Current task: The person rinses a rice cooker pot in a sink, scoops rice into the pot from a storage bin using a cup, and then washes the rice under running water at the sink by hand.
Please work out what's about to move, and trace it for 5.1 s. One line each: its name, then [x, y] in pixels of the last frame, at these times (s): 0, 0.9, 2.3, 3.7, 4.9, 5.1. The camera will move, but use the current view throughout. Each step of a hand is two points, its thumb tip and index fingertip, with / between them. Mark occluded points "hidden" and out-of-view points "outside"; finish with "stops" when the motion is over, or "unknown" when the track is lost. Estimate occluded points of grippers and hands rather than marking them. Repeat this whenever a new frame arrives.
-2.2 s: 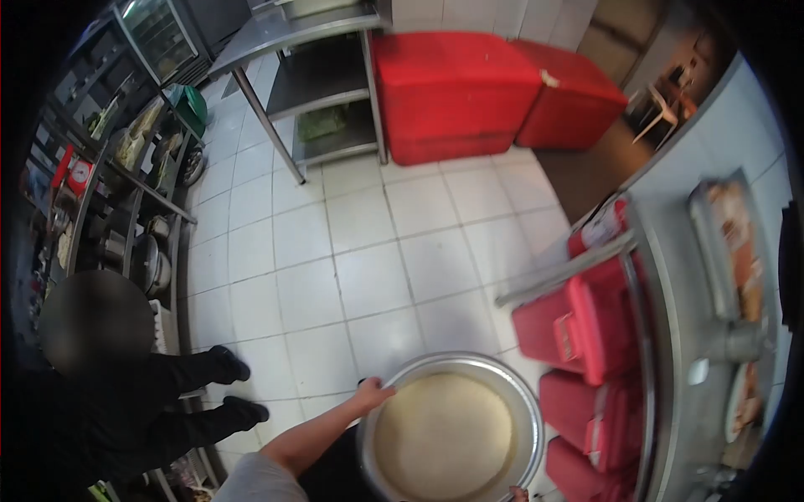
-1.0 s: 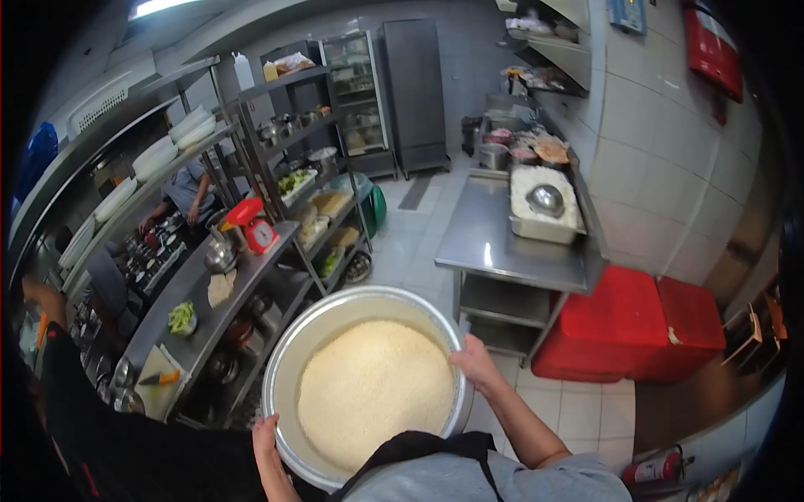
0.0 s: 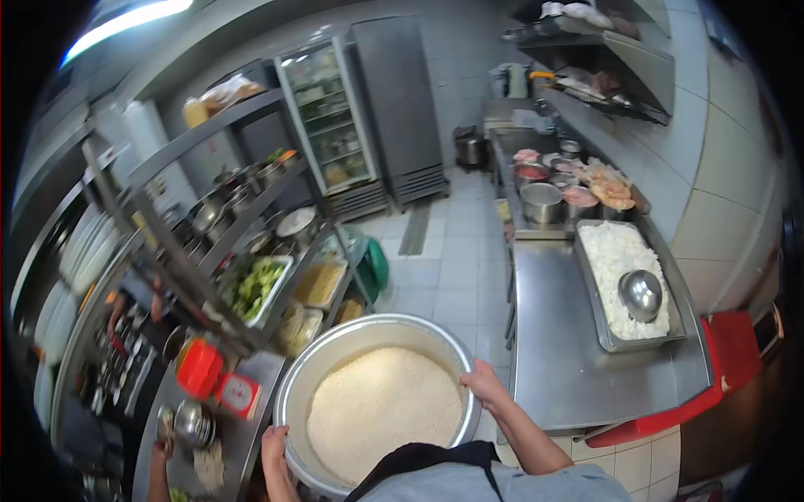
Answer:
large metal rice cooker pot with rice: [378, 404] [406, 241] [452, 137] [503, 128] [516, 135] [516, 135]
chrome gooseneck faucet with lever: [548, 108] [548, 108] [548, 108] [548, 108] [572, 131] [577, 137]
left hand: [286, 426]/[286, 423] [341, 251]/[341, 254] [418, 135]/[418, 137] [501, 120]/[503, 122] [560, 132]/[561, 136] [564, 138]/[562, 142]
right hand: [461, 382]/[458, 369] [461, 230]/[464, 228] [479, 137]/[485, 138] [501, 135]/[509, 137] [496, 132]/[502, 134] [496, 131]/[502, 134]

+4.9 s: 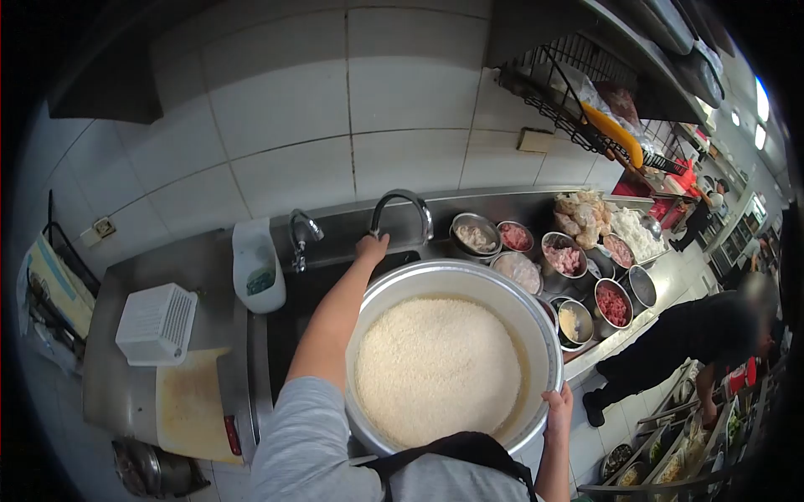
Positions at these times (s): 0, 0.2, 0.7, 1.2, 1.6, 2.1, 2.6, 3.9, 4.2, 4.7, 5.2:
steel bowl of raw chicken pieces: [548, 311] [548, 311] [548, 311] [539, 324] [559, 360] [581, 289] [567, 246] [559, 247] stops
left hand: [388, 235]/[376, 243] [378, 240]/[374, 250] [407, 248]/[394, 251] [416, 268]/[401, 271] [411, 267]/[394, 270] [423, 259]/[406, 264] [424, 265]/[417, 256] [397, 278]/[385, 271] stops
right hand: [546, 396]/[548, 378] [546, 395]/[549, 378] [564, 378]/[545, 374] [537, 343]/[539, 341] [564, 379]/[561, 374] [593, 307]/[586, 305] [564, 256]/[574, 268] [430, 355]/[427, 368] [396, 317]/[393, 322] [434, 315]/[436, 325] [416, 420]/[416, 422]

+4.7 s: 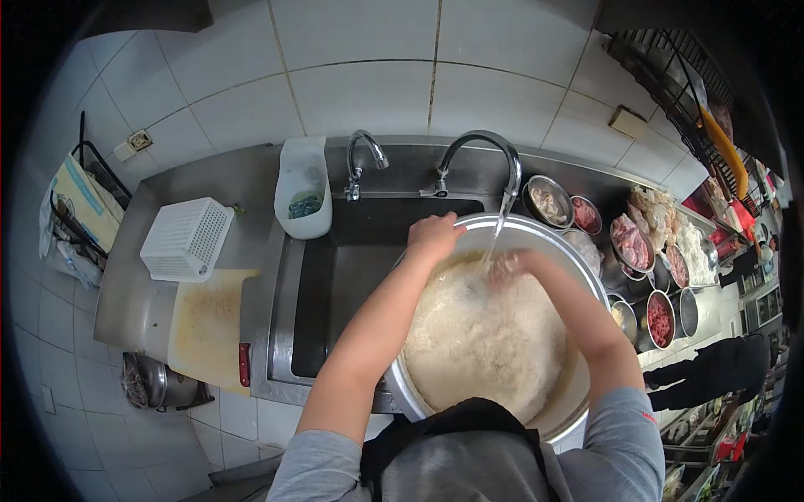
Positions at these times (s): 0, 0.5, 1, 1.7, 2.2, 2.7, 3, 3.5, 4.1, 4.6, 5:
right hand: [489, 278]/[487, 289] [445, 392]/[443, 392] [456, 243]/[457, 254] [456, 355]/[467, 311] [504, 328]/[507, 315] [471, 311]/[486, 312] [456, 365]/[459, 355] [469, 365]/[472, 352] [529, 303]/[529, 291] [493, 314]/[489, 303] [453, 294]/[450, 290]

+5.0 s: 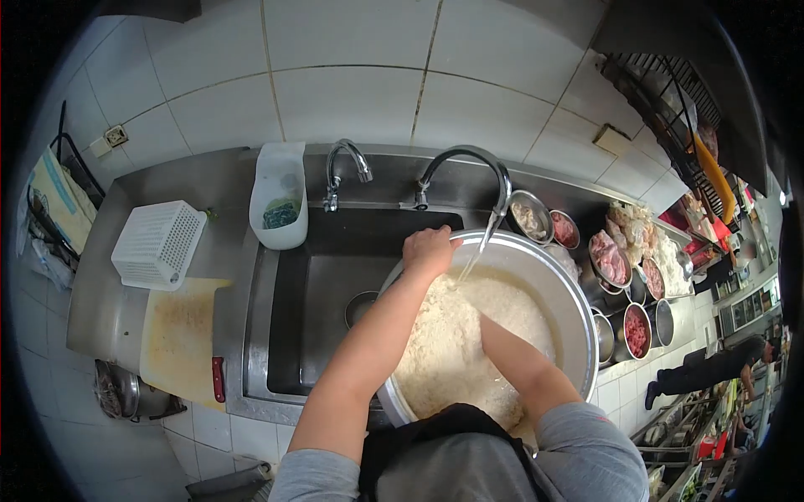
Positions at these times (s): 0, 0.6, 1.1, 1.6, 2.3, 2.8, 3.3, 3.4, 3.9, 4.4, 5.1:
right hand: [431, 308]/[427, 304] [456, 272]/[448, 268] [496, 382]/[489, 386] [412, 399]/[400, 393] [506, 323]/[510, 304] [439, 341]/[441, 315] [436, 365]/[438, 358] [447, 339]/[449, 334] [434, 351]/[441, 341] [511, 358]/[510, 364] [483, 295]/[487, 286]

